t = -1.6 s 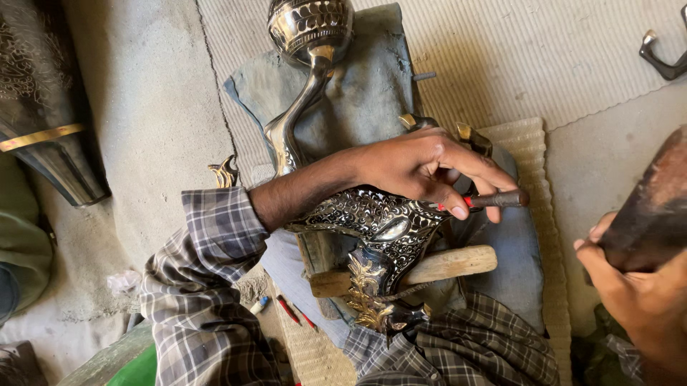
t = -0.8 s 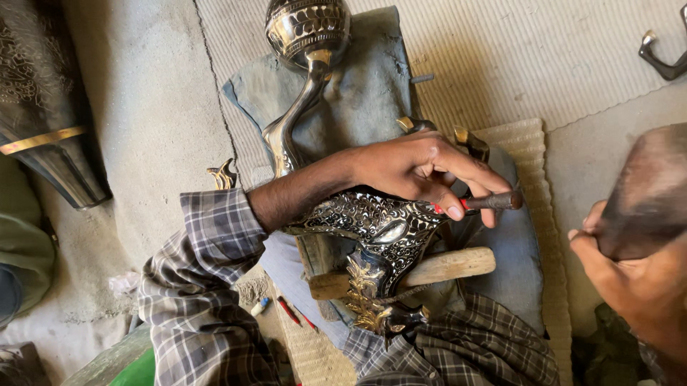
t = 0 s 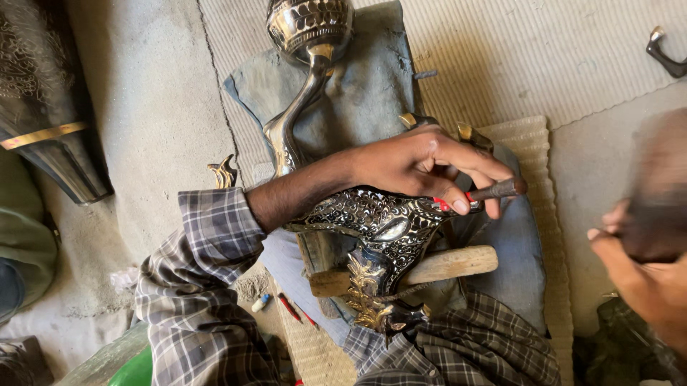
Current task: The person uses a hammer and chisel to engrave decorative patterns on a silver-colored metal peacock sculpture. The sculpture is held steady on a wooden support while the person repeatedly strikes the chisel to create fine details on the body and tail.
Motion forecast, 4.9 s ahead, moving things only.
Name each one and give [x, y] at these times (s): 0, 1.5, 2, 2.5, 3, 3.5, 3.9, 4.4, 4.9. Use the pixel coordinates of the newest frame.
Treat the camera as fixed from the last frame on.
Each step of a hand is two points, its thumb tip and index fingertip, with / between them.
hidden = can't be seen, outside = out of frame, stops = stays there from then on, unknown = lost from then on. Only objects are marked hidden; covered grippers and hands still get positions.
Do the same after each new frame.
metal chisel with red band: [485, 193] [431, 168] [432, 188] [433, 200] [431, 185] [432, 185] [432, 186] [434, 184] [452, 180]
dark wooden mallet block: [659, 193] [620, 177] [583, 70] [504, 150] [510, 102] [497, 123] [499, 119] [510, 136] [626, 208]
left hand: [464, 212]/[514, 185] [440, 190]/[431, 147] [437, 201]/[429, 166] [439, 205]/[431, 179] [438, 203]/[422, 165] [438, 202]/[428, 165] [438, 204]/[425, 170] [438, 203]/[428, 167] [449, 194]/[467, 155]
right hand: [603, 237]/[624, 223] [576, 230]/[605, 212] [584, 159]/[595, 147] [578, 154]/[528, 127] [589, 144]/[539, 99] [580, 152]/[520, 110] [589, 147]/[520, 109] [584, 149]/[521, 112] [563, 225]/[613, 190]

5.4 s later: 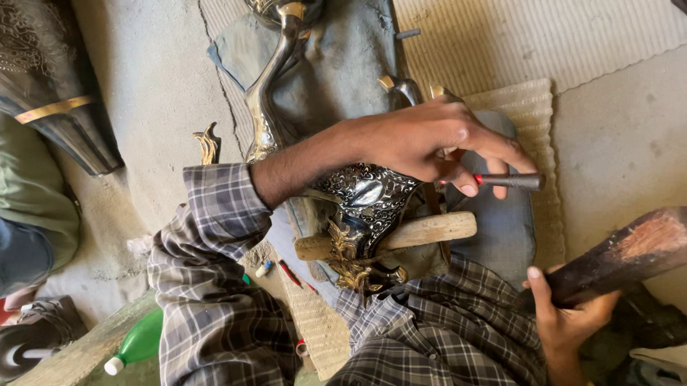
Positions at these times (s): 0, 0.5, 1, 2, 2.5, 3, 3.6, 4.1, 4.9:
metal chisel with red band: [499, 180] [492, 192] [489, 194] [484, 197] [488, 186] [492, 157] [496, 181] stops
dark wooden mallet block: [614, 261] [577, 237] [619, 233] [628, 243] [599, 225] [607, 252] [631, 272] [640, 225] [645, 225]
left hand: [479, 194]/[532, 169] [470, 203]/[524, 185] [470, 203]/[524, 190] [467, 207]/[521, 192] [466, 196]/[516, 186] [477, 177]/[525, 143] [470, 180]/[534, 175] [463, 173]/[525, 176] [471, 188]/[525, 181]
right hand: [537, 270]/[590, 261] [553, 269]/[617, 266] [550, 259]/[612, 236] [561, 252]/[633, 235] [565, 253]/[625, 241] [532, 229]/[620, 222] [579, 255]/[675, 256] [571, 243]/[642, 229] [597, 244]/[640, 220]

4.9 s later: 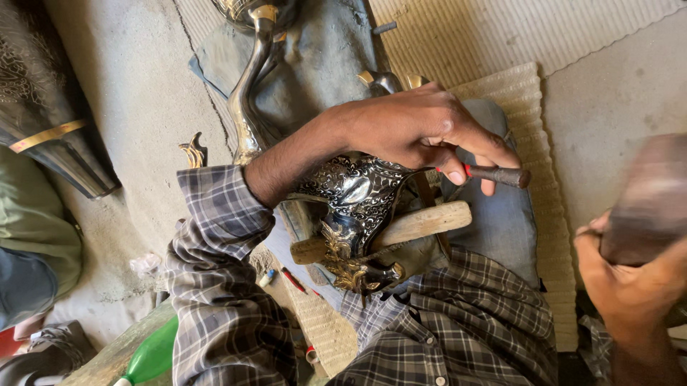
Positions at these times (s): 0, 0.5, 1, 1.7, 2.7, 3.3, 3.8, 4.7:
metal chisel with red band: [487, 173] [487, 171] [497, 152] [454, 120] [457, 134] [461, 133] stops
dark wooden mallet block: [647, 202] [620, 195] [633, 168] [644, 146] [621, 67] [616, 76] [589, 111] hidden
left hand: [465, 178]/[518, 166] [465, 177]/[519, 166] [476, 159]/[528, 140] [456, 141]/[464, 105] [458, 149]/[471, 118] [460, 152]/[462, 122] [458, 152]/[457, 126] [462, 142]/[472, 115]
right hand: [601, 225]/[641, 197] [610, 234]/[659, 205] [590, 224]/[654, 194] [573, 206]/[614, 191] [581, 117]/[593, 95] [566, 97]/[573, 69] [566, 93]/[570, 60] [589, 113]/[589, 74]

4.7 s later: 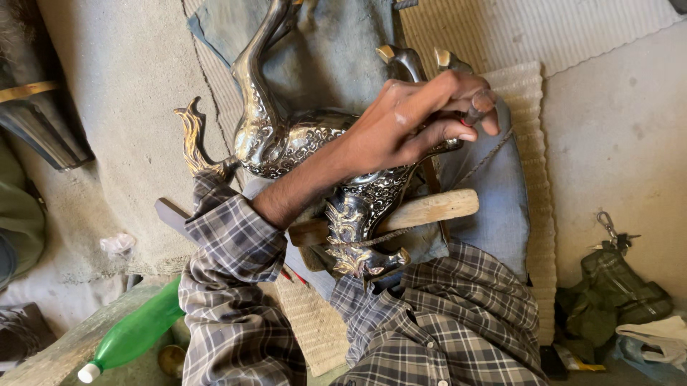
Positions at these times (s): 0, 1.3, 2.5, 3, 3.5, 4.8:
metal chisel with red band: [470, 117] [404, 157] hidden [390, 160] hidden [386, 155]
dark wooden mallet block: hidden [527, 60] [470, 133] [458, 111] [454, 131] [476, 103]
left hand: [469, 132]/[484, 104] [412, 172]/[404, 142] [407, 181]/[393, 158] [408, 177]/[385, 156] [409, 176]/[389, 157] [403, 174]/[386, 143]
right hand: [583, 116]/[587, 78] [529, 148]/[524, 96] [571, 155]/[520, 101] [566, 120]/[495, 88] [558, 120]/[485, 77] [575, 112]/[512, 72]

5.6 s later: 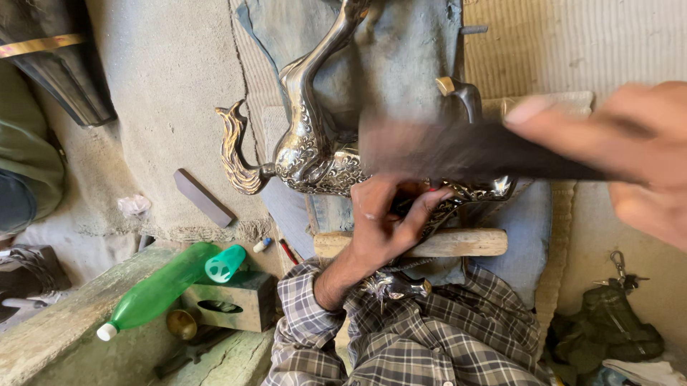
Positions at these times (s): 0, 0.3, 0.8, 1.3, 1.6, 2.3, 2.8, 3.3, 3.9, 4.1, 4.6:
metal chisel with red band: [433, 183] [421, 174] [421, 175] [423, 174] [424, 180] [429, 171] [416, 163] [435, 167] [436, 174] [428, 163] [425, 163]
dark wooden mallet block: [488, 150] [611, 62] [480, 130] [493, 125] [489, 134] [510, 103] [526, 103] [630, 80] [499, 135] [536, 81] [499, 123]
left hand: [435, 192]/[432, 160] [436, 189]/[421, 155] [432, 188]/[419, 159] [432, 191]/[420, 165] [433, 190]/[419, 163] [436, 186]/[431, 153] [431, 182]/[419, 140] [440, 186]/[439, 145] [440, 186]/[439, 144] [437, 180]/[427, 139] [434, 179]/[423, 142]
right hand: [609, 159]/[540, 114] [614, 147]/[609, 115] [587, 156]/[536, 95] [597, 150]/[529, 97] [588, 157]/[539, 89] [605, 151]/[543, 91] [614, 151]/[568, 78] [595, 161]/[602, 128] [609, 156]/[553, 99] [605, 158]/[572, 86] [588, 152]/[522, 79]

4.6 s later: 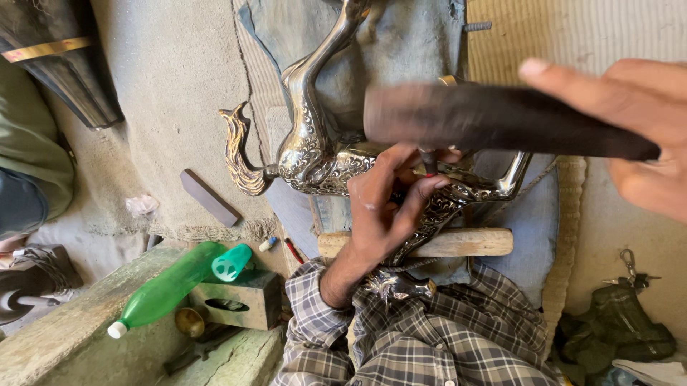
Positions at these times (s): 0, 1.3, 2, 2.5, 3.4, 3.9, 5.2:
metal chisel with red band: [429, 162] [438, 160] [467, 170] [489, 207] [488, 211] [481, 205] [489, 195]
dark wooden mallet block: [505, 120] [513, 120] [625, 237] [599, 279] [619, 261] [554, 227] [598, 234]
left hand: [438, 178]/[427, 141] [447, 175]/[443, 132] [459, 184]/[483, 152] [470, 201]/[526, 205] [464, 210]/[518, 210] [461, 208]/[518, 205] [470, 196]/[522, 187]
right hand: [596, 149]/[528, 75] [617, 147]/[562, 65] [573, 226]/[623, 222] [543, 276]/[626, 279] [566, 265]/[626, 278] [573, 250]/[627, 249] [526, 229]/[569, 220]

